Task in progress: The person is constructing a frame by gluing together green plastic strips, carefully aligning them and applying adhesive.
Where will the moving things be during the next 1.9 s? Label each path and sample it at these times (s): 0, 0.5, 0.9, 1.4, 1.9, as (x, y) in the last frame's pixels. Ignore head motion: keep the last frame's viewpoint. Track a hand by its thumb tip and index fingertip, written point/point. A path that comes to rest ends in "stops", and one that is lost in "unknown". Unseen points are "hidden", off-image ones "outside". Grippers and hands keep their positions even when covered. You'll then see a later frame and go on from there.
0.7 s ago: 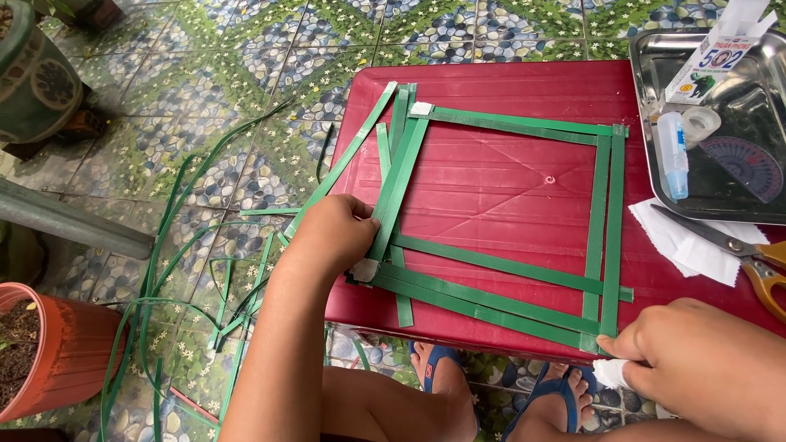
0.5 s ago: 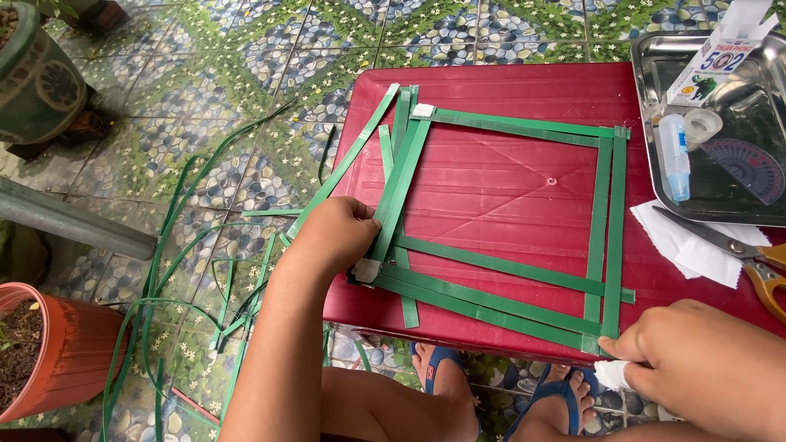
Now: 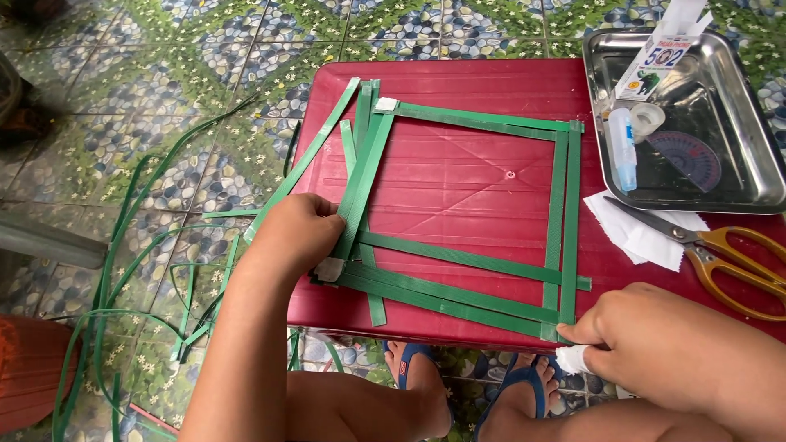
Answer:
right hand: (600, 346)/(617, 375) (513, 267)/(503, 229) (494, 265)/(470, 239) (492, 271)/(474, 253) (488, 272)/(468, 247)

